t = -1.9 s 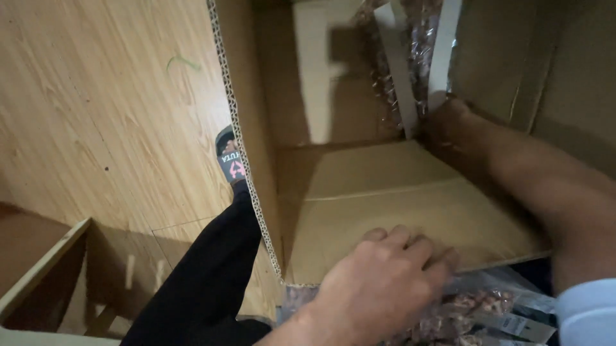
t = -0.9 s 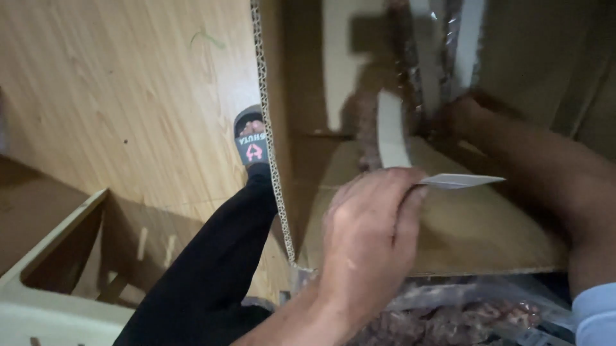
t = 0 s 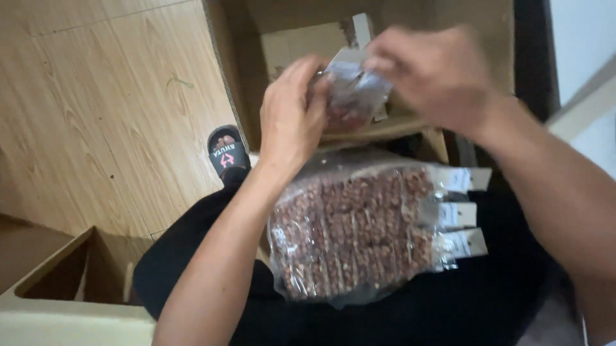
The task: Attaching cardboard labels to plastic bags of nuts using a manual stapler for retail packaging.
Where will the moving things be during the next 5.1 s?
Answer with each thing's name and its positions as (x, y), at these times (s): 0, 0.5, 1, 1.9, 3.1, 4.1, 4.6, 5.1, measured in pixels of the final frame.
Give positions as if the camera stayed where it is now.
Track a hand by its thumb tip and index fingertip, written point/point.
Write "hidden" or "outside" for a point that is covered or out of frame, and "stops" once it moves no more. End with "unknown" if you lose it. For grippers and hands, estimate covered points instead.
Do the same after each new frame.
strip of peanut packets with cardboard label: (339, 98) (376, 153) (411, 206) (375, 232) (371, 227) stops
strip of peanut packets with cardboard label: (361, 96) (408, 181) (449, 255) (379, 271) (373, 267) stops
strip of peanut packets with cardboard label: (364, 38) (364, 38) (364, 38) (364, 38) (364, 38) (359, 37) (383, 74) (463, 200)
large open cardboard box: (356, 62) (356, 62) (356, 62) (356, 62) (349, 64) (321, 48) (370, 89) (370, 89)
left hand: (323, 76)/(326, 68) (296, 173)/(282, 134) (347, 301)/(360, 262) (286, 292)/(272, 287) (360, 161)/(375, 122) (355, 169)/(355, 128) (310, 116)/(308, 108) (282, 277)/(320, 201)

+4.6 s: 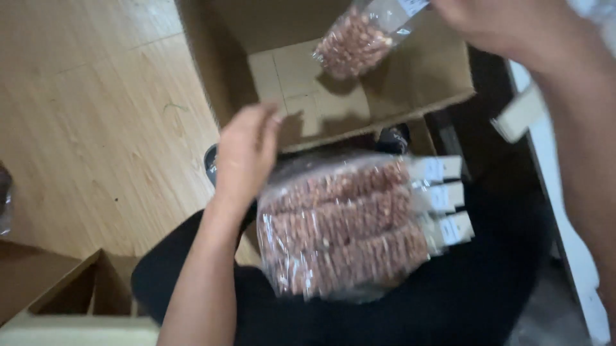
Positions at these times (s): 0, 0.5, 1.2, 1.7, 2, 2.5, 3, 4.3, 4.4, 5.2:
strip of peanut packets with cardboard label: (354, 82) (421, 198) (383, 220) (371, 232) (379, 224) hidden hidden hidden hidden hidden
large clear plastic bag filled with peanut strips: (345, 226) (345, 226) (345, 226) (355, 237) (351, 233) (348, 233) (350, 226) (351, 229) (341, 224) (361, 224)
left hand: (279, 121)/(278, 114) (246, 256)/(284, 192) (313, 249)/(299, 223) (291, 253)/(276, 228) (251, 256)/(256, 230) (261, 245)/(254, 229) (259, 207)/(253, 224) (354, 233)/(344, 209) (413, 240)/(394, 198) (420, 224)/(408, 192)

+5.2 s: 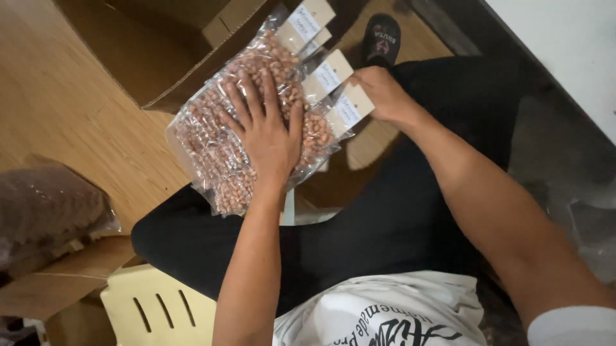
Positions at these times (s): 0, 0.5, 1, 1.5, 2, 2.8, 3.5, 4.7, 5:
large clear plastic bag filled with peanut strips: (255, 125) (262, 134) (253, 135) (287, 120) (276, 117) (269, 113) (277, 112) (266, 119) (261, 115)
left hand: (301, 102)/(265, 74) (245, 148)/(209, 127) (232, 159)/(192, 134) (290, 130)/(322, 115) (256, 122)/(271, 118) (253, 120)/(259, 125) (246, 129)/(256, 126) (237, 132)/(245, 130) (227, 133)/(240, 132)
right hand: (338, 79)/(346, 99) (283, 151)/(282, 159) (285, 150)/(291, 159) (369, 118)/(367, 112) (277, 221)/(271, 171) (259, 199)/(274, 143) (278, 159)/(288, 126) (298, 114)/(306, 102) (302, 99)/(310, 94)

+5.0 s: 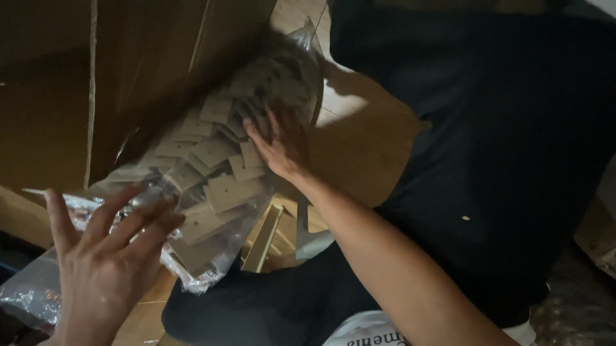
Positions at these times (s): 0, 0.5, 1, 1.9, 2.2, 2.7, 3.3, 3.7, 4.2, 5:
large clear plastic bag filled with peanut strips: (207, 168) (206, 172) (175, 226) (191, 217) (211, 216) (195, 240) (193, 237) (212, 216) (211, 211) (205, 220)
left hand: (168, 222)/(178, 220) (173, 219)/(190, 214) (134, 280)/(121, 273) (172, 234)/(186, 251) (173, 251)/(195, 270) (176, 245)/(195, 269) (186, 243)/(200, 265) (170, 228)/(189, 234) (156, 214)/(171, 225) (134, 200)/(153, 216)
right hand: (249, 123)/(265, 97) (257, 118)/(275, 100) (219, 138)/(206, 118) (219, 117)/(232, 118) (279, 57)/(283, 48) (271, 114)/(253, 95) (231, 232)/(200, 226) (197, 240)/(161, 224) (195, 238)/(157, 215) (196, 190)/(154, 137)

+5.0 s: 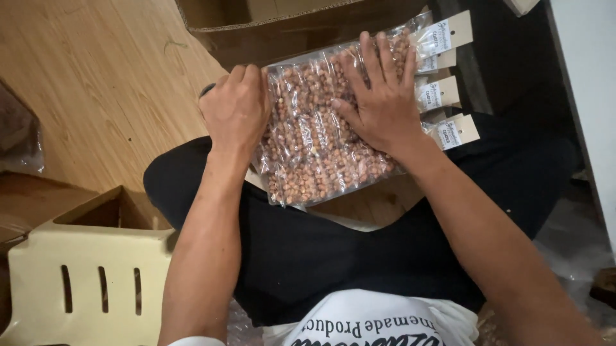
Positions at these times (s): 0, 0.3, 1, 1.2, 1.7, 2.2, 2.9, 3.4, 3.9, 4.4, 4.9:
large clear plastic bag filled with peanut strips: (337, 123) (343, 117) (356, 119) (363, 121) (360, 115) (359, 108) (377, 111) (381, 105) (385, 105) (354, 132) (326, 147)
left hand: (262, 67)/(253, 92) (262, 76)/(250, 87) (320, 51)/(298, 50) (323, 41)/(320, 41) (331, 35)/(327, 43) (316, 43)/(306, 58) (272, 114)/(274, 111) (295, 107)/(298, 108) (311, 95)/(304, 101) (265, 164)/(259, 170) (245, 205)/(244, 213)
right hand: (330, 101)/(341, 48) (380, 127)/(384, 106) (391, 184)/(372, 188) (408, 172)/(386, 183) (401, 171)/(383, 173) (392, 165)/(383, 180) (417, 167)/(408, 189) (415, 163)/(408, 179) (438, 139)/(430, 158) (423, 169)/(422, 187) (400, 173)/(410, 188)

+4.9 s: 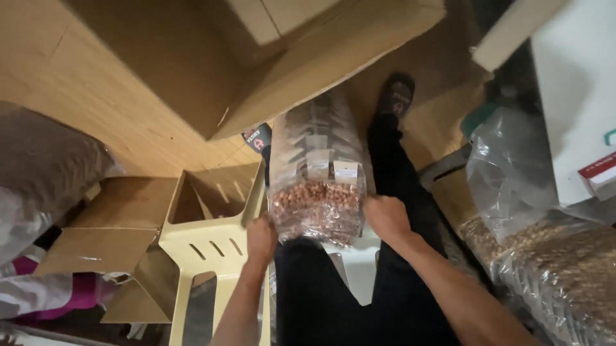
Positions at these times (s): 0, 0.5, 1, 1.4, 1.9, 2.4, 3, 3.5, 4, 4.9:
large clear plastic bag filled with peanut strips: (316, 178) (258, 218) (160, 220) (94, 156) (95, 115) stops
white plastic chair: (358, 264) (358, 264) (358, 264) (358, 264) (358, 264) (337, 224) (332, 232) (319, 220) (331, 210) outside
left hand: (271, 223)/(272, 223) (260, 269)/(271, 290) (163, 277)/(176, 293) (82, 211)/(95, 226) (68, 157)/(73, 166) (56, 179)/(66, 187) (290, 192)/(294, 211) (349, 147)/(348, 163) (308, 125)/(305, 142) outside
right hand: (367, 207)/(374, 218) (302, 213)/(303, 223) (178, 230)/(198, 232) (129, 161)/(147, 175) (123, 117)/(139, 122) (302, 156)/(302, 151) (426, 193)/(422, 203) (402, 190)/(399, 194) (403, 176)/(406, 183) outside

